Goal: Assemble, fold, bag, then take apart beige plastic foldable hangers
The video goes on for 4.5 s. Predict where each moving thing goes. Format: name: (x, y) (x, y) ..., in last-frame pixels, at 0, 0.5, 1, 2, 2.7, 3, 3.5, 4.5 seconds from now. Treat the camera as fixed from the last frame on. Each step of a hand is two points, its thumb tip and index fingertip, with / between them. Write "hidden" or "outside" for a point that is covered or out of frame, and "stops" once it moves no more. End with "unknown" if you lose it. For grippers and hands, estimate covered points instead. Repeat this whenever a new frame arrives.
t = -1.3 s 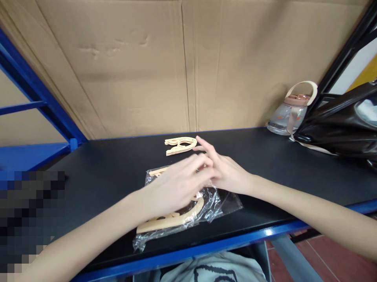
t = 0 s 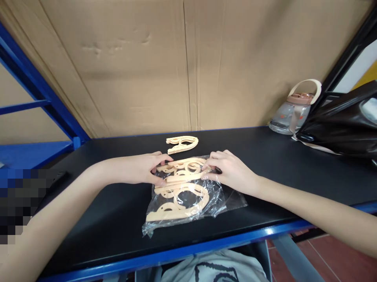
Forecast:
clear plastic bag of hangers: (188, 195) (193, 189) (196, 200) (193, 198) (190, 193) stops
left hand: (170, 183)/(175, 163) (178, 181)/(181, 164) (187, 186)/(187, 168) (180, 187)/(200, 168) (177, 152)/(174, 142) (175, 152)/(170, 140) (176, 151)/(169, 136) (173, 155)/(171, 134)
right hand: (202, 177)/(205, 173) (208, 175)/(205, 167) (201, 182)/(203, 172) (212, 163)/(218, 152) (213, 155)/(214, 155) (212, 158)/(211, 158) (210, 161)/(209, 162) (210, 160)/(210, 159)

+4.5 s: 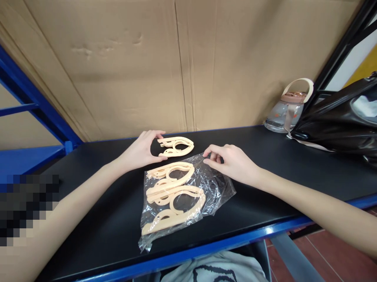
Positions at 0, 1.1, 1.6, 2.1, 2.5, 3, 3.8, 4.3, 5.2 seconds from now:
clear plastic bag of hangers: (184, 197) (185, 198) (185, 198) (181, 201) (176, 204) (175, 208) (174, 207) stops
beige foldable hanger: (176, 146) (212, 155) (225, 161) (210, 189) (207, 195) (195, 208) (178, 212) (165, 212) (162, 212)
left hand: (168, 157)/(166, 136) (190, 169)/(186, 127) (188, 165)/(189, 132) (192, 176)/(203, 171) (193, 176)/(205, 171) (192, 171)/(200, 169) (191, 170)/(200, 168) (191, 170)/(199, 169) (167, 154)/(159, 133)
right hand: (206, 161)/(205, 160) (212, 170)/(203, 138) (225, 171)/(223, 156) (221, 205)/(211, 179) (216, 215)/(209, 184) (211, 227)/(202, 191) (207, 207)/(212, 195) (192, 211)/(204, 190) (205, 180)/(211, 167)

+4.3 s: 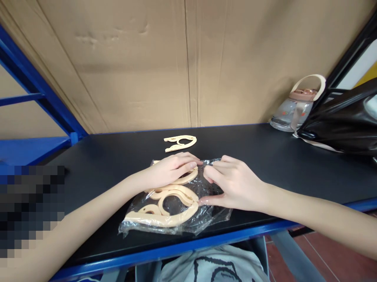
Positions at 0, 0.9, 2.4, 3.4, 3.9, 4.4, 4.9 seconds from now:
beige foldable hanger: (180, 143) (180, 143) (207, 145) (242, 177) (225, 175) (206, 177) (199, 181)
left hand: (196, 164)/(203, 164) (171, 148)/(163, 127) (194, 161)/(195, 122) (201, 189)/(215, 195) (196, 176)/(207, 185) (202, 178)/(206, 180) (201, 177)/(205, 178)
right hand: (197, 204)/(208, 184) (210, 174)/(216, 162) (212, 165)/(207, 126) (259, 184)/(245, 167) (237, 187)/(232, 166) (204, 189)/(214, 166) (218, 181)/(217, 172)

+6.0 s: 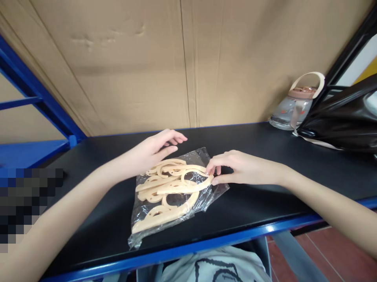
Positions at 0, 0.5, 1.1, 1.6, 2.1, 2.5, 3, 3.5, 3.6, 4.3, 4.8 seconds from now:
clear plastic bag of hangers: (176, 194) (175, 195) (172, 197) (171, 197) (169, 197) (168, 197) (171, 198) (170, 188) (170, 189) (168, 186) (164, 187)
beige foldable hanger: (186, 181) (179, 184) (170, 190) (167, 192) (164, 191) (164, 188) hidden hidden hidden hidden hidden
left hand: (181, 149)/(189, 147) (178, 159)/(182, 162) (181, 159)/(184, 163) (175, 177)/(188, 165) (180, 163)/(188, 174) (180, 162)/(191, 168) (188, 197)/(193, 162) (189, 184)/(192, 159) (187, 184)/(192, 159) (193, 183)/(193, 154) (181, 154)/(194, 146)
right hand: (213, 186)/(209, 181) (205, 179)/(198, 175) (194, 188)/(187, 173) (193, 192)/(181, 174) (183, 201)/(175, 174) (186, 194)/(176, 174) (207, 165)/(211, 157) (208, 174)/(213, 175) (211, 182)/(217, 181) (207, 179)/(205, 182) (194, 194)/(185, 197)

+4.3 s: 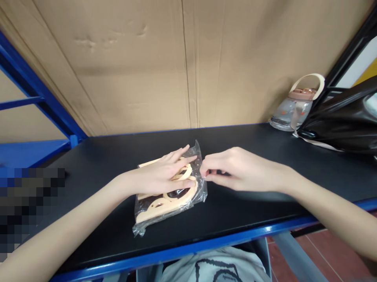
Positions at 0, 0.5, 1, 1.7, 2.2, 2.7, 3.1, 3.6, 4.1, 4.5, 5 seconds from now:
clear plastic bag of hangers: (170, 186) (166, 187) (164, 187) (166, 186) (164, 184) (166, 182) (167, 176) (198, 137) stops
left hand: (194, 184)/(194, 154) (182, 154)/(195, 146) (178, 151)/(180, 155) (176, 148)/(179, 151) (168, 151)/(176, 158) (175, 163)/(178, 158) (172, 143)/(174, 136) (199, 170)/(199, 151) (201, 182)/(201, 162) (201, 181)/(196, 159) (200, 180)/(197, 159)
right hand: (208, 179)/(206, 183) (195, 195)/(186, 198) (191, 194)/(187, 199) (199, 186)/(194, 191) (188, 209)/(189, 211) (187, 225)/(187, 212) (188, 196)/(177, 173) (205, 146)/(204, 140) (202, 161)/(198, 162) (205, 172)/(201, 163) (205, 173)/(200, 163)

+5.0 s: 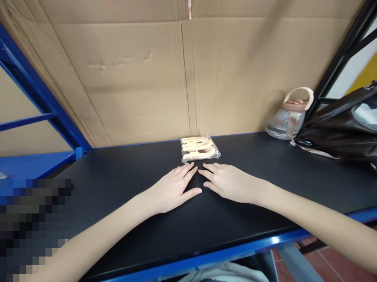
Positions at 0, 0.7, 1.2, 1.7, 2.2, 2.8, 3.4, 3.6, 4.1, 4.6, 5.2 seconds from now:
clear plastic bag of hangers: (199, 148) (199, 148) (194, 155) (186, 160) (188, 165) (199, 174) (196, 177) (197, 177) (194, 174) (190, 169) (193, 174)
left hand: (201, 191)/(198, 169) (195, 175)/(196, 158) (194, 173)/(192, 159) (196, 181)/(197, 163) (176, 161)/(169, 155) (175, 159)/(176, 157) (176, 160)/(177, 160) (181, 161)/(178, 157) (170, 153)/(168, 151) (166, 149)/(166, 147) (171, 144)/(182, 146)
right hand: (206, 183)/(201, 173) (210, 156)/(211, 148) (209, 162)/(209, 165) (221, 149)/(223, 156) (215, 154)/(210, 154) (207, 158)/(220, 152) (205, 154)/(212, 153) (212, 151)/(213, 149) (207, 155)/(218, 144) (205, 159)/(204, 152) (198, 165)/(198, 153)

